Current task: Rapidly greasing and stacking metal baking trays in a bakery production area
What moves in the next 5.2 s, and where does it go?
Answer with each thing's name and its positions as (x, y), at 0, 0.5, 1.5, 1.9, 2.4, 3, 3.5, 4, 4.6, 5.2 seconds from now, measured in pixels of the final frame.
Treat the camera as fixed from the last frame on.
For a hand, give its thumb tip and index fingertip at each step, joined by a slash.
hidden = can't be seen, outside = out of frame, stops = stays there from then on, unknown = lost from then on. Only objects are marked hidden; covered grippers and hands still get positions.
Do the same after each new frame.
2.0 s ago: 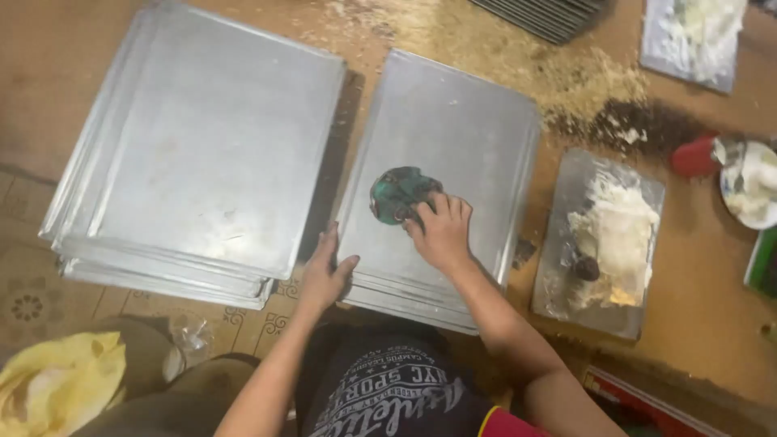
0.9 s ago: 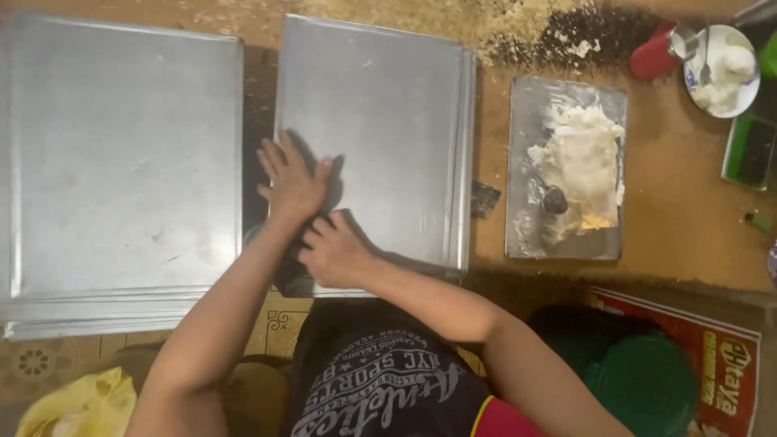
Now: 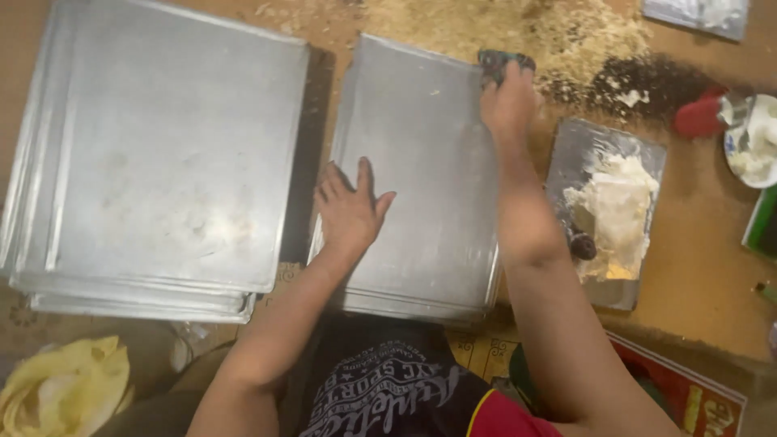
green patterned cloth: (503, 67) (347, 102) (450, 159) (449, 157) (340, 152) (345, 239) (465, 275) (438, 59) (616, 120) (541, 148)
small dark scraper: (519, 232) (519, 232) (519, 232) (519, 232) (519, 232) (519, 232) (519, 232) (519, 232) (519, 232) (524, 215)
silver baking tray: (415, 172) (415, 172) (206, 129) (165, 150) stops
left hand: (392, 194)/(362, 159) (388, 191)/(348, 166) (70, 165)/(59, 148) (278, 206)/(257, 161) (339, 265)/(315, 234) (324, 246)/(289, 212) (406, 204)/(375, 168) (394, 204)/(373, 170) (394, 212)/(369, 178) (371, 243)/(339, 196)
right hand: (492, 80)/(503, 82) (362, 129)/(363, 116) (446, 193)/(461, 189) (450, 182)/(461, 170) (365, 157)/(358, 148) (361, 263)/(358, 250) (482, 305)/(483, 290) (439, 76)/(438, 54) (604, 136)/(624, 127) (525, 224)/(526, 211)

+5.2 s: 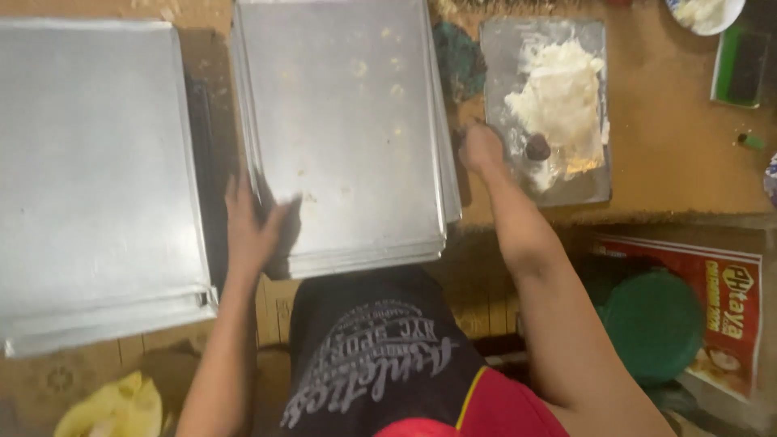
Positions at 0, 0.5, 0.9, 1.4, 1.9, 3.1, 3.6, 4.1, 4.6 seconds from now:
small dark scraper: (463, 136) (371, 65) (342, 193) (300, 241) (248, 100) (419, 122) (398, 162) (410, 131) (390, 142)
silver baking tray: (342, 121) (342, 121) (342, 121) (342, 121) (342, 121) (351, 132) (344, 132) (353, 124) (36, 141)
left hand: (290, 200)/(244, 164) (276, 228)/(256, 202) (274, 247)/(251, 221) (273, 246)/(253, 224) (265, 248)/(254, 219) (312, 181)/(274, 158) (262, 198)/(248, 189) (299, 176)/(276, 139) outside
right hand: (467, 145)/(466, 132) (377, 71)/(379, 65) (352, 197)/(354, 201) (317, 248)/(312, 244) (260, 112)/(263, 113) (435, 139)/(416, 120) (414, 178)/(402, 167) (422, 147)/(397, 121) (411, 152)/(386, 141)

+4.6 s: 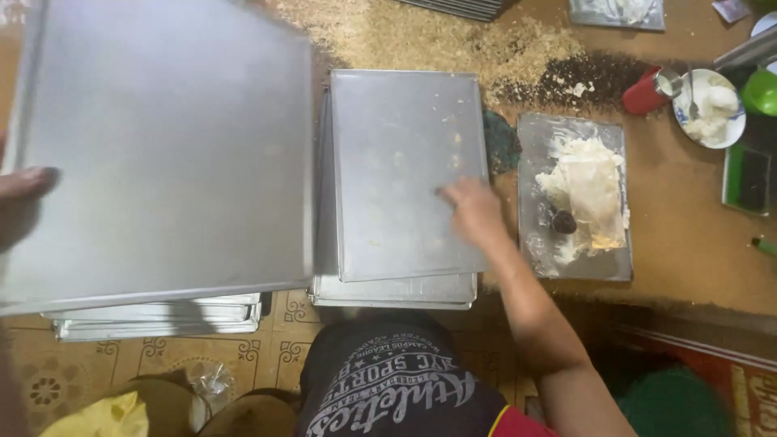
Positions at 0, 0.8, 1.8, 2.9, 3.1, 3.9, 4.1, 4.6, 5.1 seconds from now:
green patterned cloth: (501, 142) (501, 142) (501, 142) (501, 142) (501, 142) (489, 136) (502, 117) (314, 69) (379, 214)
small dark scraper: (444, 194) (428, 198) (352, 239) (470, 168) (463, 103) (483, 178) stops
silver baking tray: (164, 152) (175, 169) stops
silver baking tray: (409, 174) (409, 174) (409, 174) (397, 168) (419, 116) (394, 185) stops
left hand: (63, 178)/(67, 139) (330, 254)/(306, 231) (307, 254)/(303, 236) (348, 209)/(319, 193) (401, 154)/(410, 117) (341, 238)/(306, 217) (329, 257)/(304, 238) (321, 263)/(303, 245) (325, 218)/(292, 203)
right hand: (461, 205)/(441, 193) (435, 204)/(432, 204) (367, 238)/(361, 237) (473, 177)/(460, 160) (471, 122)/(462, 98) (490, 145)/(498, 132) (490, 137)/(504, 119) (323, 81)/(329, 73) (385, 241)/(386, 236)

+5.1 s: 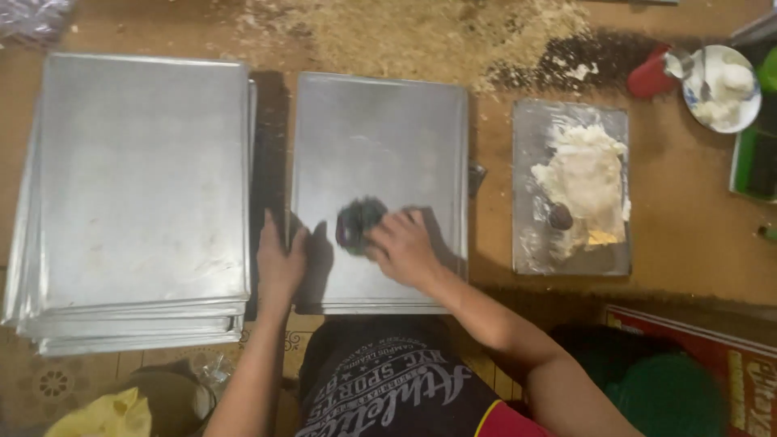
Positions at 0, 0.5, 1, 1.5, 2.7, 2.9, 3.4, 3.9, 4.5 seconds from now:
green patterned cloth: (361, 226) (434, 85) (254, 144) (374, 178) (373, 87) (300, 84) (306, 260) (493, 213) (483, 210)
small dark scraper: (476, 178) (476, 178) (476, 178) (476, 178) (476, 178) (476, 178) (476, 178) (474, 171) (472, 163)
silver baking tray: (380, 188) (380, 188) (361, 189) (150, 182) (128, 187) stops
left hand: (303, 232)/(270, 215) (320, 213)/(285, 211) (273, 218)/(271, 219) (194, 198)/(159, 176) (338, 231)/(316, 211) (337, 233)/(314, 211) (293, 244)/(243, 235) (322, 219)/(294, 210) (312, 218)/(291, 209)
right hand: (368, 254)/(369, 248) (433, 99)/(442, 92) (274, 149)/(276, 140) (382, 194)/(391, 189) (380, 96)/(385, 88) (314, 97)/(317, 90) (318, 272)/(317, 269) (484, 195)/(482, 185) (474, 182)/(472, 164)

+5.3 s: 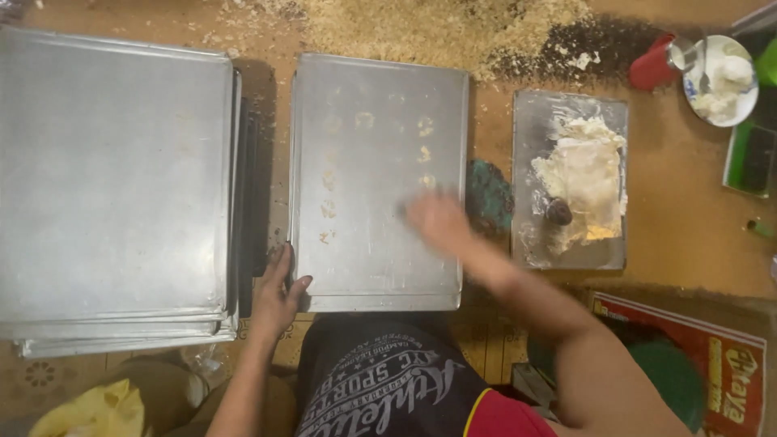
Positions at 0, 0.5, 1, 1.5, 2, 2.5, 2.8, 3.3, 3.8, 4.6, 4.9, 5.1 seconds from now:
small dark scraper: (406, 210) (364, 224) (337, 189) (315, 211) (451, 183) (419, 113) (337, 281) (349, 285) (328, 175) (423, 103) (478, 135) (490, 125)
silver baking tray: (380, 176) (380, 176) (380, 176) (380, 176) (383, 179) (284, 149) (90, 175) (123, 190) stops
stained baking tray: hidden hidden hidden hidden hidden (367, 182) (367, 182) (367, 182) (376, 174) (401, 146) (358, 144) (359, 164)
left hand: (310, 279)/(288, 247) (303, 289)/(288, 259) (296, 292)/(284, 259) (296, 292)/(285, 258) (317, 271)/(300, 263) (202, 243)/(183, 205) outside (287, 281)/(277, 247) (296, 241)/(271, 234) (356, 225)/(342, 183) (286, 228)/(276, 182) (293, 243)/(280, 213)
right hand: (415, 215)/(411, 213) (380, 228)/(374, 228) (342, 195)/(340, 197) (322, 219)/(319, 218) (463, 199)/(457, 175) (420, 139)/(392, 121) (337, 276)/(342, 278) (352, 282)/(342, 273) (347, 185)/(340, 178) (453, 138)/(451, 100) (483, 146)/(496, 133) (468, 182)/(501, 157)

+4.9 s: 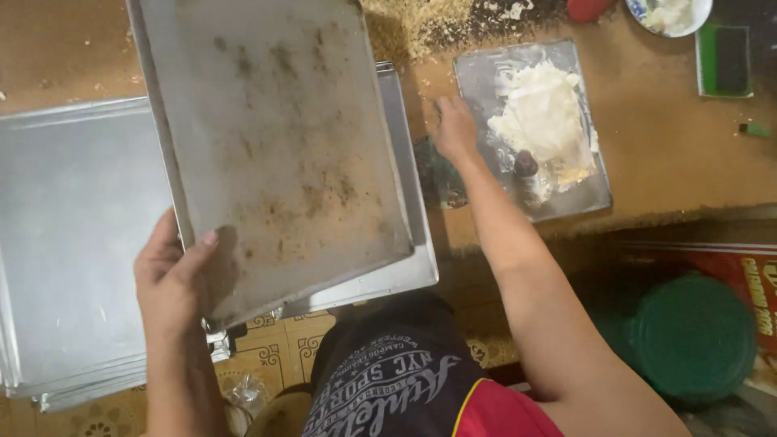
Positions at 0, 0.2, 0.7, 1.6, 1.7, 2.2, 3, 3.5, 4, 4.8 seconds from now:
green patterned cloth: (439, 174) (436, 163) (430, 164) (401, 197) (390, 151) (308, 95) (356, 164) (251, 217) (174, 288) (157, 316)
stained baking tray: (279, 146) (306, 168) (336, 180) (335, 188) (335, 188) (335, 188) (342, 193) (180, 216) (117, 264) (92, 292)
left hand: (217, 236)/(204, 197) (252, 254)/(236, 230) (262, 206)/(231, 190) (299, 205)/(272, 189) (299, 207)/(272, 191) (299, 214)/(278, 193) (266, 255)/(247, 248) (83, 288)/(78, 275) (37, 336)/outside outside
right hand: (430, 123)/(440, 107) (428, 162)/(454, 130) (425, 170)/(432, 153) (415, 209)/(420, 203) (402, 163)/(407, 156) (320, 93)/(325, 93) (363, 181)/(369, 169) (259, 208)/(265, 195) (188, 297)/(205, 281) (174, 325)/(182, 309)

